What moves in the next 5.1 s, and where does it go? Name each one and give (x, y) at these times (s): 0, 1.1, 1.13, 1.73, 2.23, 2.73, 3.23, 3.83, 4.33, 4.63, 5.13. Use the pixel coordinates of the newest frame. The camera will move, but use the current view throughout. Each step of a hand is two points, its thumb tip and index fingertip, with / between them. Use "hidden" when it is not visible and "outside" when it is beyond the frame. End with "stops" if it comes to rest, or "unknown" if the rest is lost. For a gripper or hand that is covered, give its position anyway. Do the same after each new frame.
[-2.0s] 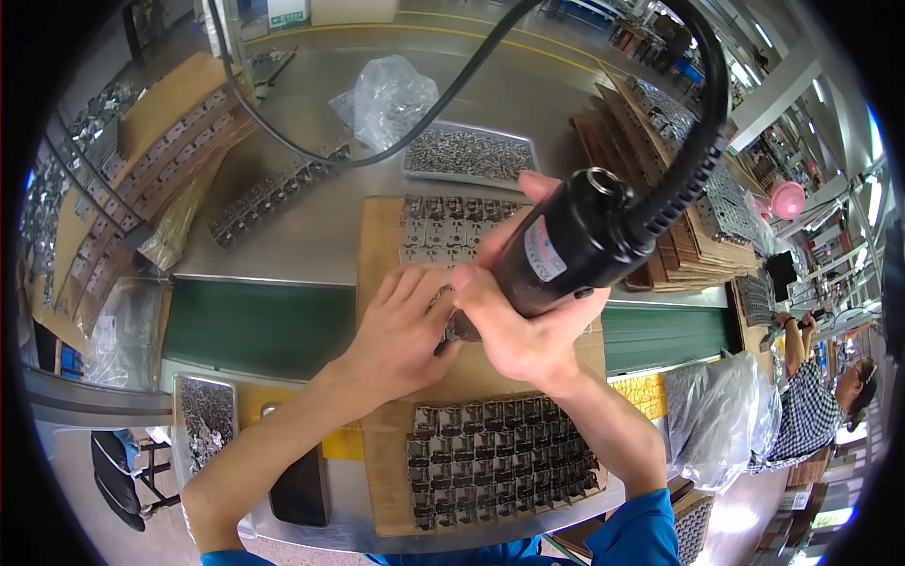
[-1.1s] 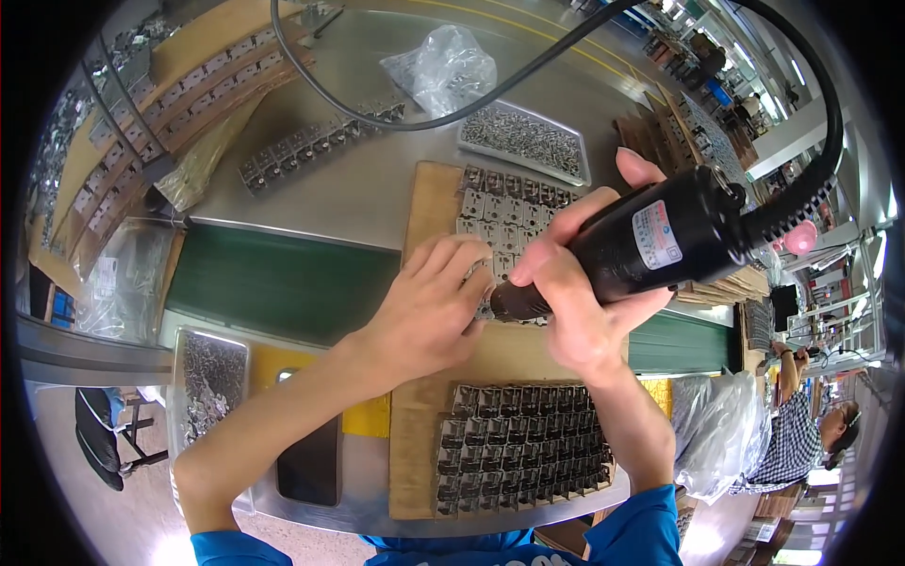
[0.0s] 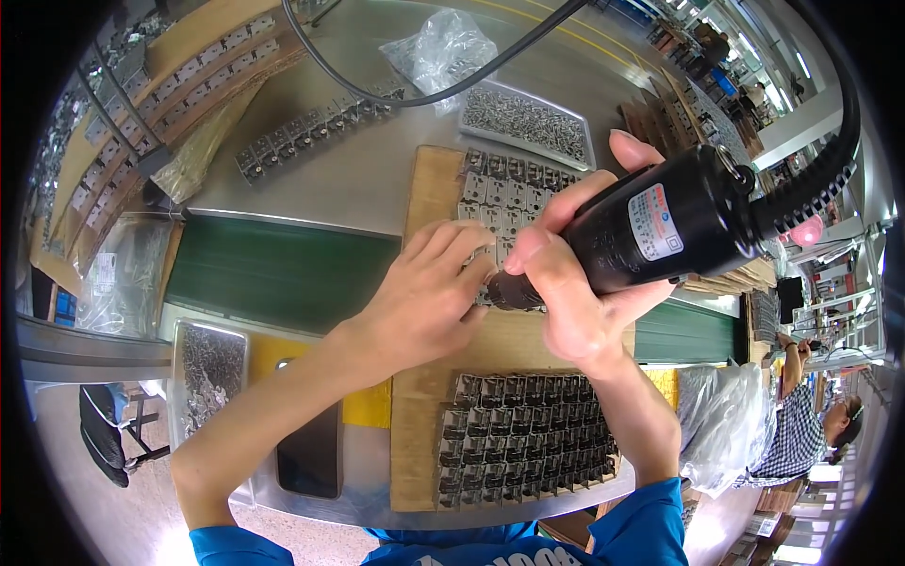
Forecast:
black corded electric screwdriver: (625, 233) (625, 214) (613, 217) (594, 211) (601, 215) (611, 218) (696, 257) (615, 324) (612, 324) (617, 325) (618, 328)
row of metal brackets: hidden hidden hidden hidden hidden hidden (537, 295) (533, 325) (537, 355) (534, 356) (542, 357)
left hand: (477, 307)/(489, 266) (450, 310)/(452, 283) (451, 309)/(452, 283) (453, 304)/(462, 276) (457, 304)/(462, 275) (454, 303)/(458, 277) (441, 311)/(442, 280) (446, 331)/(435, 297) (457, 350)/(434, 341) (445, 348)/(425, 337) (446, 349)/(426, 327)
right hand: (535, 232)/(626, 134) (540, 209)/(639, 117) (530, 210)/(630, 115) (488, 218)/(587, 109) (494, 217)/(591, 111) (512, 204)/(605, 116) (650, 256)/(682, 200) (607, 342)/(614, 304) (600, 350)/(611, 324) stops

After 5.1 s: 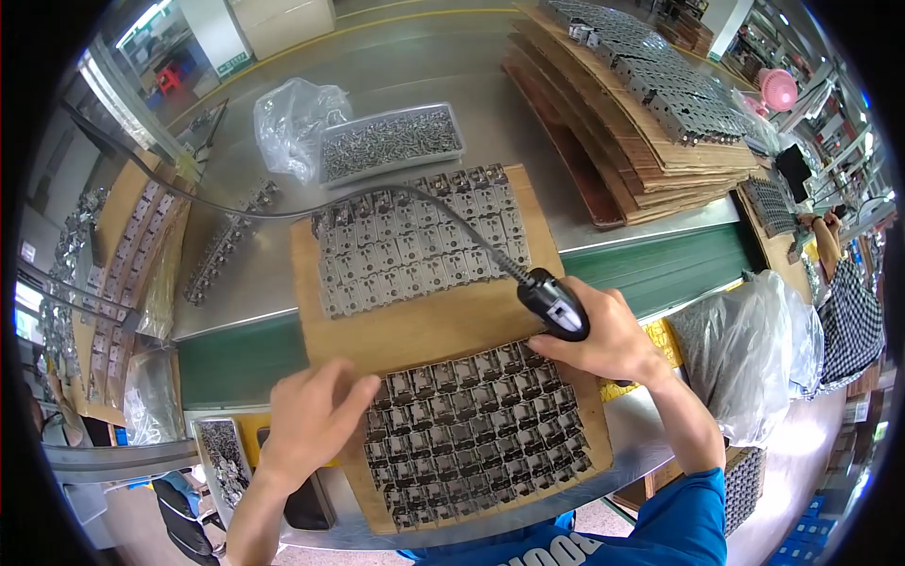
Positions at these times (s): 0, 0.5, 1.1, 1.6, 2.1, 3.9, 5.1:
black corded electric screwdriver: (556, 307) (512, 186) (455, 197) (439, 205) (458, 200) (479, 212) (364, 233)
left hand: (369, 389)/(352, 374) (431, 365)/(426, 362) unknown
right hand: (542, 344)/(556, 303) (465, 175)/(488, 104) (410, 188)/(432, 149) (392, 197)/(417, 166) (416, 174)/(440, 148) (433, 168)/(454, 136) (318, 223)/(345, 195)

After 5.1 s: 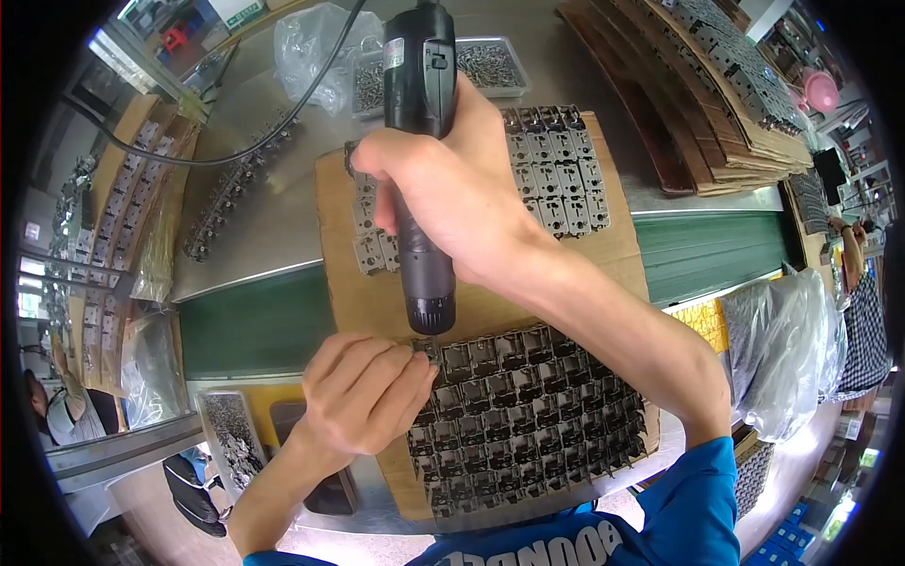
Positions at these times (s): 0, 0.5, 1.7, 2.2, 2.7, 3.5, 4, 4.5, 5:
black corded electric screwdriver: (421, 167) (455, 151) (591, 244) (618, 226) (603, 234) (686, 113) (736, 135) (753, 151) (791, 177)
row of metal brackets: (481, 232) (481, 232) (474, 267) stops
left hand: (418, 364)/(418, 361) (378, 371)/(378, 356) (400, 301)/(370, 256) (391, 311)/(363, 251) (385, 314)/(355, 249) unknown
right hand: (361, 149)/(397, 119) (396, 110)/(435, 85) (588, 268)/(585, 196) (594, 270)/(609, 186) (593, 275)/(596, 197) (623, 114)/(650, 86) (677, 113)/(702, 108) (739, 101)/(756, 108) (751, 134)/(796, 89)

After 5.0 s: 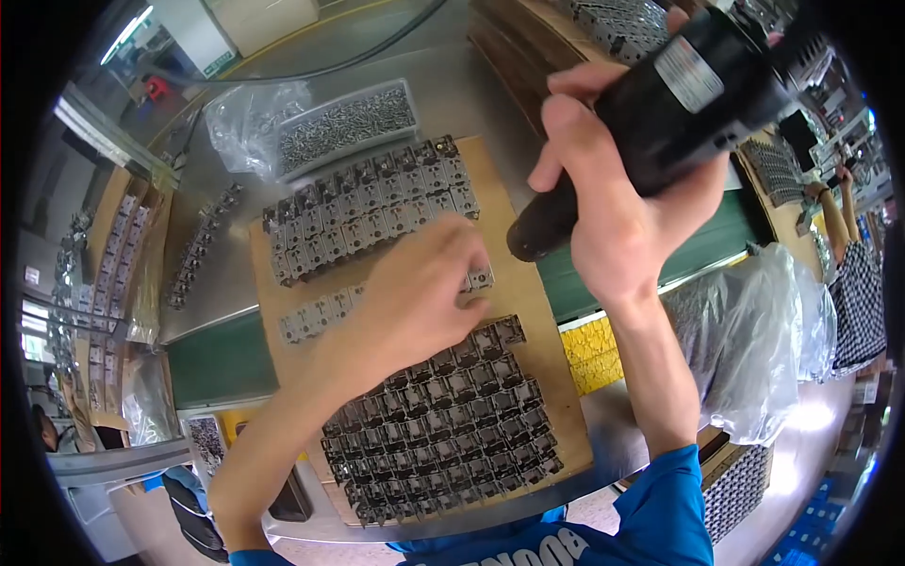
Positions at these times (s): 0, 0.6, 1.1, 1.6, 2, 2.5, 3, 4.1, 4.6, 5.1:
black corded electric screwdriver: (643, 134) (576, 163) (581, 161) (568, 148) (568, 147) (580, 123) hidden (585, 150) (482, 144) (334, 183)
left hand: (471, 294)/(470, 253) (493, 282)/(495, 241) (492, 284)/(492, 244) (493, 285)/(491, 242) (492, 284)/(489, 244) (489, 322)/(493, 300) (494, 320)/(493, 315) (487, 320)/(486, 314) (513, 268)/(499, 259) (384, 273)/(385, 267)
right hand: (554, 107)/(632, 26) (461, 182)/(544, 46) (464, 178)/(545, 50) (456, 170)/(530, 43) (455, 171)/(534, 43) (526, 91)/(551, 41) unknown

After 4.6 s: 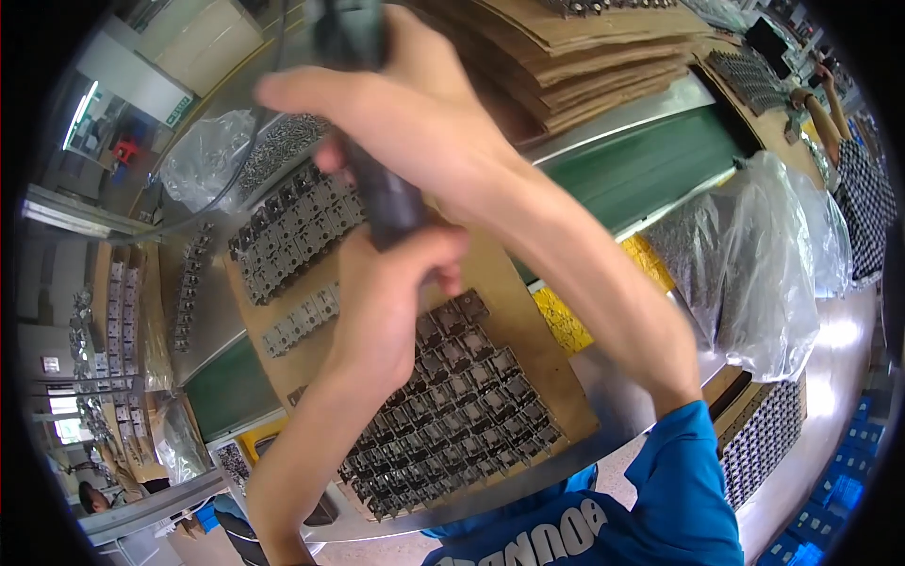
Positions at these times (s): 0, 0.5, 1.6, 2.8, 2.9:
black corded electric screwdriver: (368, 120) (259, 203) (450, 78) (447, 132) (448, 132)
left hand: (445, 236)/(437, 229) (327, 273)/(331, 267) (433, 280)/(410, 247) (430, 261)/(427, 227) (430, 261)/(427, 228)

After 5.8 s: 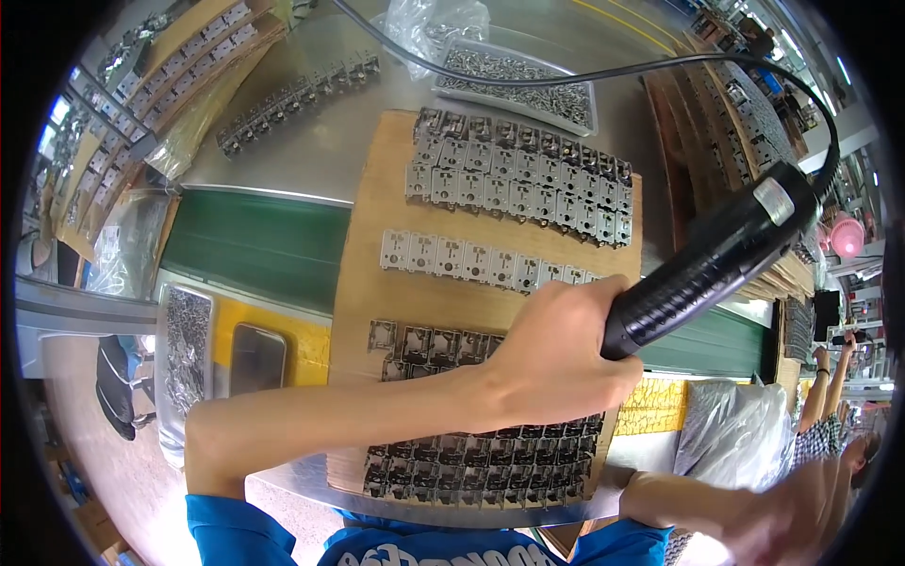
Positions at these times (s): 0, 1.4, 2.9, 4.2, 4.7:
black corded electric screwdriver: (714, 262) (730, 290) (734, 275) (712, 275) (712, 266)
left hand: (619, 356)/(616, 335) (560, 300)/(582, 267) (553, 290)/(576, 265) (542, 288)/(567, 260) (536, 289)/(559, 264)

